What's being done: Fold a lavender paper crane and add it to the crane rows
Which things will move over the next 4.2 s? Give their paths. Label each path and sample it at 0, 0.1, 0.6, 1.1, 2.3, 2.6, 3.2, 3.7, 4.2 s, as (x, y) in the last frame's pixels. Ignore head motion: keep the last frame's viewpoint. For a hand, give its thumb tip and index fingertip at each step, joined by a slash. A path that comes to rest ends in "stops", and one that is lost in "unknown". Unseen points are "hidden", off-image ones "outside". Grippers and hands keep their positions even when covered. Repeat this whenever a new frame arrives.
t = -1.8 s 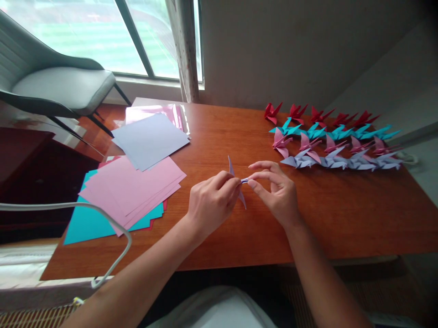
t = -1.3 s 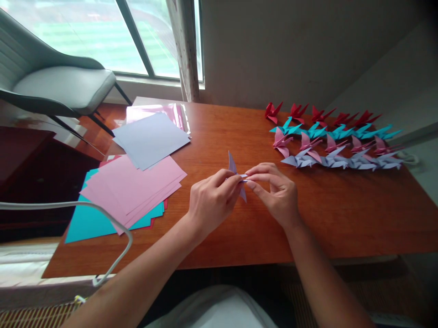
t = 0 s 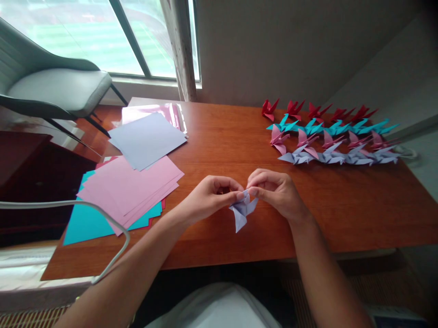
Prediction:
lavender paper crane: (243, 209) (243, 209) (237, 219) (237, 220) (239, 223) (240, 222) (238, 190) (241, 193) (248, 196)
left hand: (249, 196)/(246, 201) (249, 196)/(245, 201) (247, 203)/(242, 207) (247, 205)/(243, 207) (249, 215)/(243, 214) (251, 213)/(245, 214) (240, 185)/(239, 182) (246, 187)/(238, 184) (241, 181)/(236, 199)
right hand: (249, 193)/(250, 192) (249, 193)/(250, 191) (250, 205)/(251, 202) (250, 204)/(251, 202) (242, 206)/(243, 199) (240, 201)/(243, 195) (243, 187)/(244, 185) (244, 185)/(243, 186) (248, 191)/(249, 193)

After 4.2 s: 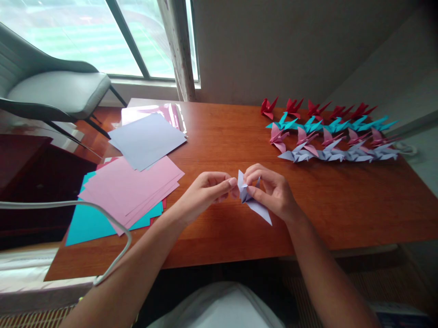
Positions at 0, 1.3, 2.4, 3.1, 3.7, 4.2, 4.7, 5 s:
lavender paper crane: (248, 194) (251, 202) (250, 202) (250, 202) (249, 197) stops
left hand: (241, 180)/(236, 198) (245, 201)/(238, 208) (249, 202)/(244, 202) (249, 205)/(243, 203) (247, 198)/(239, 199) (241, 192)/(240, 195) stops
right hand: (248, 189)/(249, 191) (246, 198)/(249, 201) (247, 200)/(248, 203) (246, 200)/(247, 202) (241, 198)/(244, 197) stops

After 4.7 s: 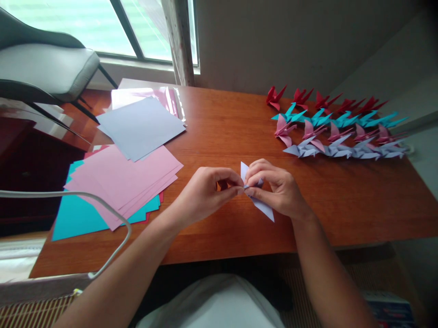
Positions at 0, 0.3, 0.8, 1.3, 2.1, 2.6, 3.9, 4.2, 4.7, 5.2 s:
left hand: (244, 189)/(243, 193) (242, 191)/(243, 194) (240, 190)/(243, 194) (240, 189)/(243, 193) (244, 190)/(246, 193) (253, 183)/(252, 192) (244, 181)/(245, 181) (244, 179)/(243, 181) (241, 179)/(240, 185) (245, 181)/(242, 187)
right hand: (246, 193)/(249, 194) (245, 193)/(248, 194) (245, 191)/(249, 194) (247, 191)/(251, 193) (250, 187)/(252, 192) (252, 184)/(254, 189) (247, 180)/(247, 184) (247, 181)/(247, 184) (245, 181)/(248, 185) (247, 183)/(250, 187)

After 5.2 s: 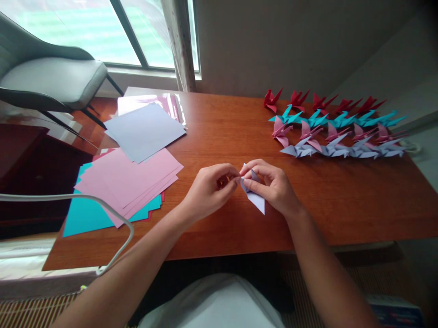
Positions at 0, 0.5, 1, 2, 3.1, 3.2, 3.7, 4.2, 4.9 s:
lavender paper crane: (251, 188) (248, 189) (250, 185) (253, 183) (243, 176) (243, 176) (246, 174) (246, 174) (257, 164)
left hand: (241, 180)/(239, 186) (235, 182)/(236, 187) (237, 178)/(237, 183) (244, 173)/(237, 184) (233, 167)/(230, 167) (227, 163)/(225, 161) (228, 173)/(230, 162) (229, 174)/(231, 162) (228, 175)/(231, 167)
right hand: (244, 182)/(246, 185) (242, 183)/(243, 187) (245, 178)/(245, 182) (249, 176)/(248, 181) (250, 169)/(246, 169) (251, 168)/(246, 167) (263, 162)/(258, 155) (260, 183)/(261, 168) (285, 172)/(283, 166)

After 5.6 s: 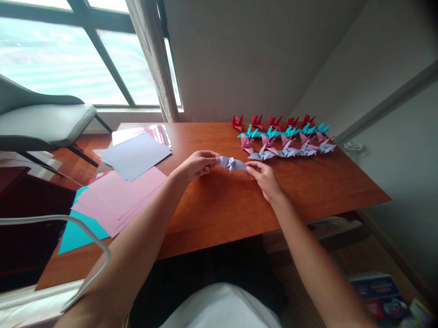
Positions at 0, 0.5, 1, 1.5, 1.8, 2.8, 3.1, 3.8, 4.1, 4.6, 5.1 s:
lavender paper crane: (231, 164) (227, 150) (230, 150) (228, 157) (221, 165) (220, 165) (220, 165) (218, 166) (235, 165) (313, 169) (309, 176)
left hand: (223, 161)/(221, 160) (214, 147)/(212, 151) (214, 149)/(215, 151) (218, 156)/(216, 157) (207, 161)/(207, 159) (189, 161)/(191, 159) (190, 162)/(192, 159) (191, 163)/(194, 161) (193, 163)/(195, 161) (199, 165)/(199, 165) (199, 167)/(199, 166)
right hand: (245, 168)/(245, 166) (243, 152)/(245, 156) (241, 152)/(244, 154) (238, 154)/(242, 157) (237, 158)/(239, 163) (243, 170)/(242, 174) (242, 170)/(242, 173) (225, 168)/(225, 171) (242, 168)/(241, 170) (319, 173)/(319, 175) (315, 179)/(314, 181)

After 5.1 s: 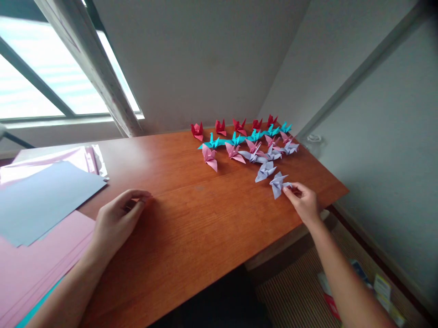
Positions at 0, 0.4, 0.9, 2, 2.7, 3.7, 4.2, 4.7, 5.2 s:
lavender paper crane: (279, 184) (280, 185) (285, 186) (311, 153) (305, 144) stops
right hand: (284, 188)/(284, 188) (286, 190)/(286, 190) (291, 190)/(291, 189) (311, 154)/(310, 157) (307, 149)/(307, 151) (311, 151)/(310, 151) (307, 150)/(306, 150) stops

